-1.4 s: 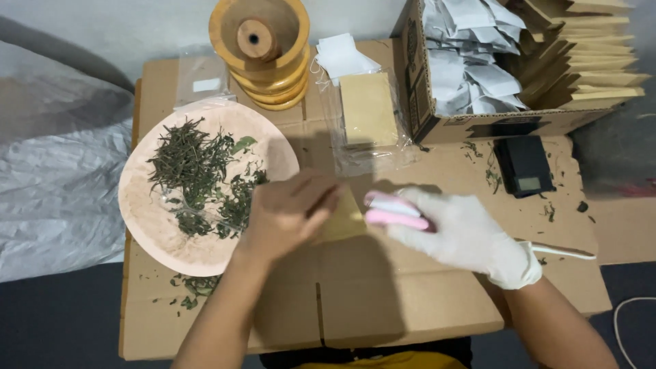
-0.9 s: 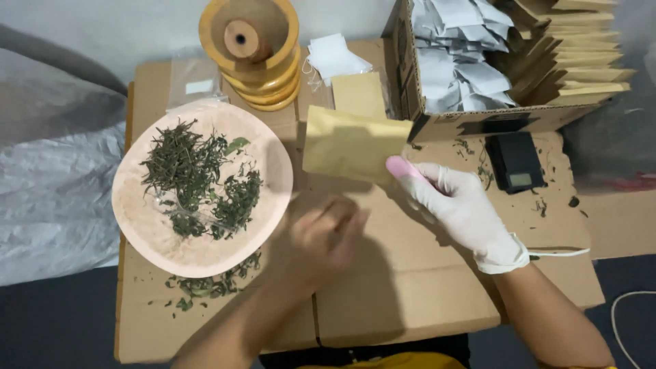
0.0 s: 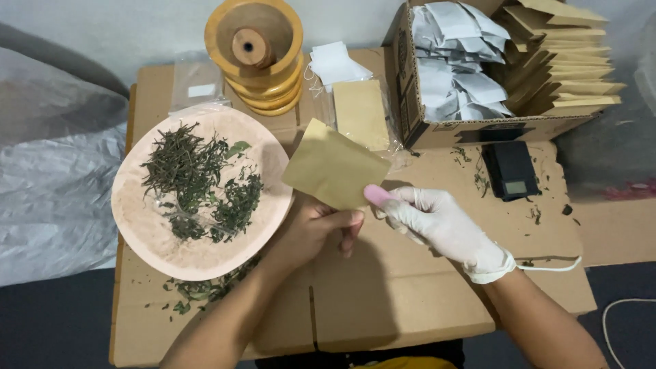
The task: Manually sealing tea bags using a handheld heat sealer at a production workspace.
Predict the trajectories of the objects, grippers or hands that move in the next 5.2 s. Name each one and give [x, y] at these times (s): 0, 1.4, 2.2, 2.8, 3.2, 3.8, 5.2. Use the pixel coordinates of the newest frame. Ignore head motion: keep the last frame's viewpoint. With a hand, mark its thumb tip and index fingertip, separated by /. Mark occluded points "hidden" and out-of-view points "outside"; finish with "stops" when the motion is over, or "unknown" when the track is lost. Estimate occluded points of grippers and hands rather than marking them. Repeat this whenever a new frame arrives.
pink handheld heat sealer: [398, 209] [388, 215] [391, 212] [464, 160] [412, 203] [390, 218] [410, 228]
tan kraft paper pouch: [335, 167] [331, 174] [345, 172] [352, 193] [341, 180] hidden [292, 202]
left hand: [362, 210]/[358, 233] [362, 212]/[360, 235] [370, 218]/[368, 242] [369, 242]/[363, 261] [371, 226]/[372, 252] [379, 217]/[369, 196] [283, 230]/[281, 227]
right hand: [387, 204]/[382, 214] [371, 216]/[364, 209] [379, 213]/[384, 224] [441, 152]/[431, 173] [397, 206]/[393, 202] [374, 219]/[379, 201] [362, 228]/[375, 220]

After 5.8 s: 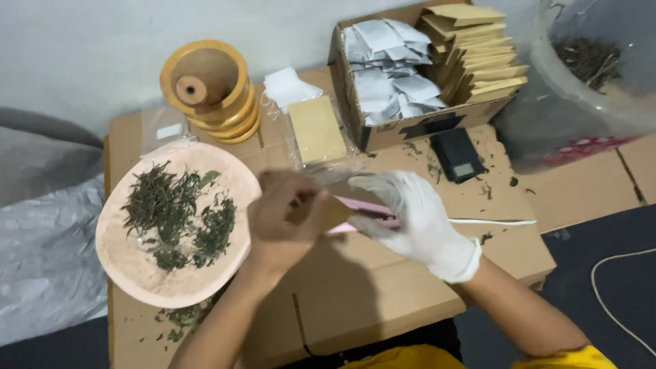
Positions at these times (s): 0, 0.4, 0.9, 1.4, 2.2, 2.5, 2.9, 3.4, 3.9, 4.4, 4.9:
tan kraft paper pouch: [330, 212] [399, 183] [406, 79] [371, 85] [374, 82] [377, 84] [376, 89] [374, 92] [371, 90] [439, 30] outside
tan kraft paper pouch: [464, 14] [464, 14] [464, 14] [438, 17] [456, 9] [453, 21] [445, 1] [432, 9] [437, 7] hidden hidden
left hand: [324, 192]/[318, 194] [427, 140]/[427, 142] [402, 29]/[407, 30] [362, 37]/[363, 42] [364, 32]/[366, 37] [368, 36]/[368, 39] [368, 41]/[369, 45] [368, 43]/[368, 48] [360, 41]/[361, 44] outside outside
right hand: [350, 221]/[356, 185] [437, 182]/[434, 165] [483, 11]/[493, 3] [437, 15]/[461, 22] outside [516, 24]/outside [422, 43]/[428, 12] [417, 33]/[438, 10] [450, 34]/[434, 40] outside outside

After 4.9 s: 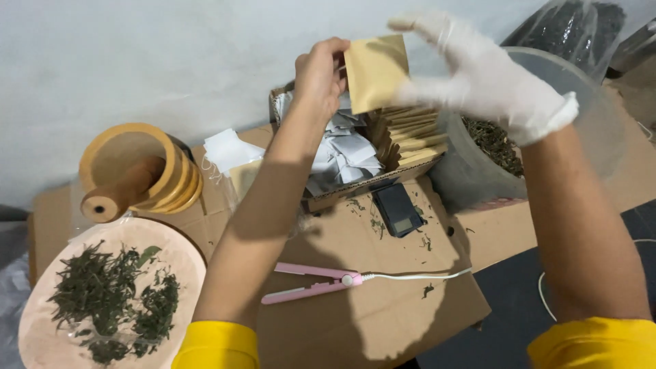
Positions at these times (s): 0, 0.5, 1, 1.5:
left hand: [349, 48]/[349, 48] [357, 61]/[366, 49] [353, 96]/[370, 72] [346, 100]/[363, 89]
right hand: [399, 89]/[392, 24] [405, 81]/[390, 68] [410, 100]/[378, 71] [403, 107]/[369, 75]

